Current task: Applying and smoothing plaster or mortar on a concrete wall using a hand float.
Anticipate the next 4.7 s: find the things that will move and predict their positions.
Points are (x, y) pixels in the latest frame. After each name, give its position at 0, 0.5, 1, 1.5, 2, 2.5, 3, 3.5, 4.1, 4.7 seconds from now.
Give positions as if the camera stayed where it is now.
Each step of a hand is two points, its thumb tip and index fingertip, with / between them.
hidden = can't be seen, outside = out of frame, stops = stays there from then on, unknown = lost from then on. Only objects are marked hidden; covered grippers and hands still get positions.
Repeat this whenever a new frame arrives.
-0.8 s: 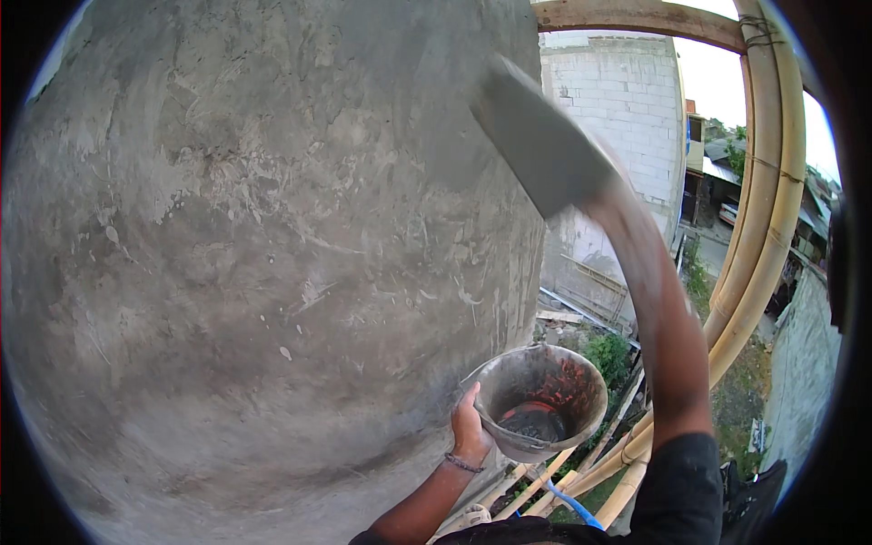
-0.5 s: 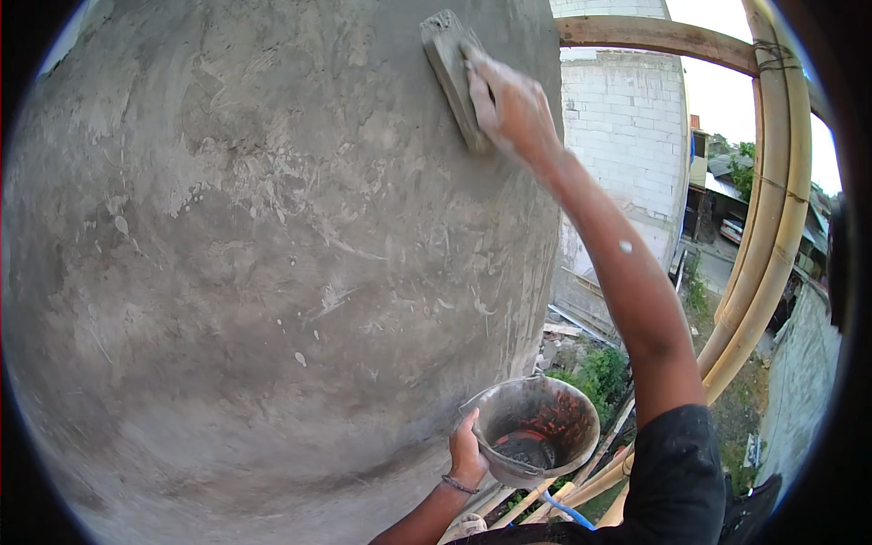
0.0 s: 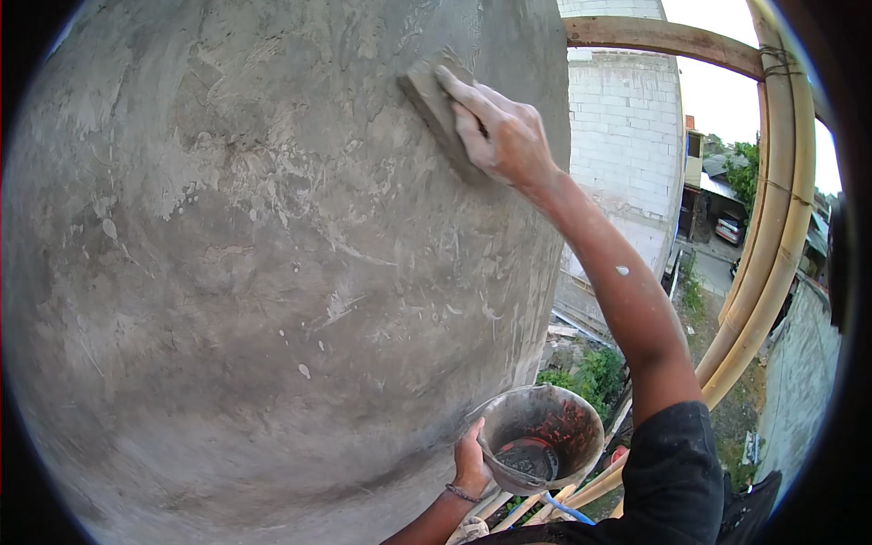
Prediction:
plastering hand float: (446, 120) (508, 66) (466, 33) (404, 47) (365, 84) (396, 142) (457, 186) (534, 174) outside (382, 26)
left hand: (480, 418)/(491, 415) (484, 419)/(495, 417) (491, 422)/(504, 420) (495, 420)/(506, 419) (496, 416)/(507, 414) (492, 416)/(505, 414) (493, 418)/(505, 417) (498, 416)/(510, 415) (496, 416)/(506, 414) (493, 413)/(503, 412)
right hand: (468, 83)/(455, 58) (501, 61)/(486, 38) (484, 23)/(466, 6) (426, 43)/(404, 21) (400, 70)/(371, 51) (437, 121)/(412, 97) (492, 157)/(476, 137) (536, 165)/(527, 141) outside outside

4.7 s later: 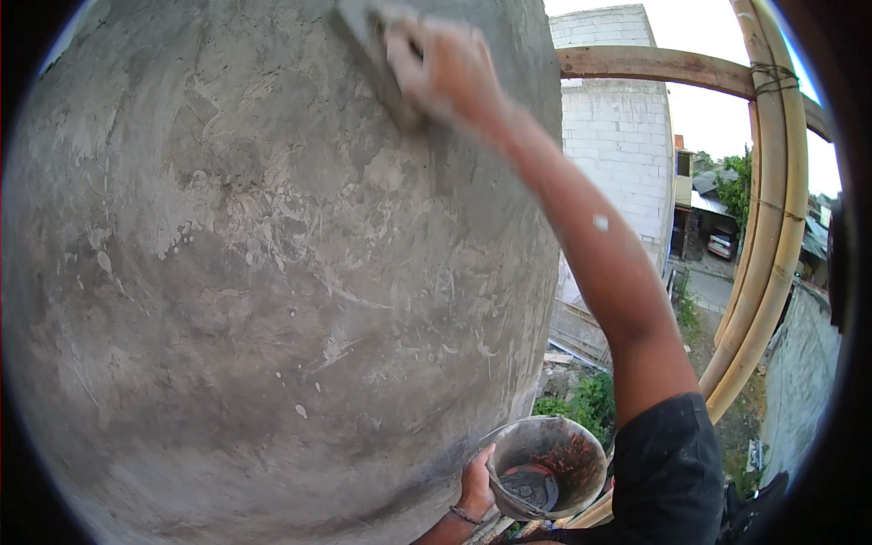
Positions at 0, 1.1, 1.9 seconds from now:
plastering hand float: (381, 61) (413, 143) (585, 387)
right hand: (417, 21)/(408, 13) (441, 123)/(423, 101) (592, 372)/(585, 361)

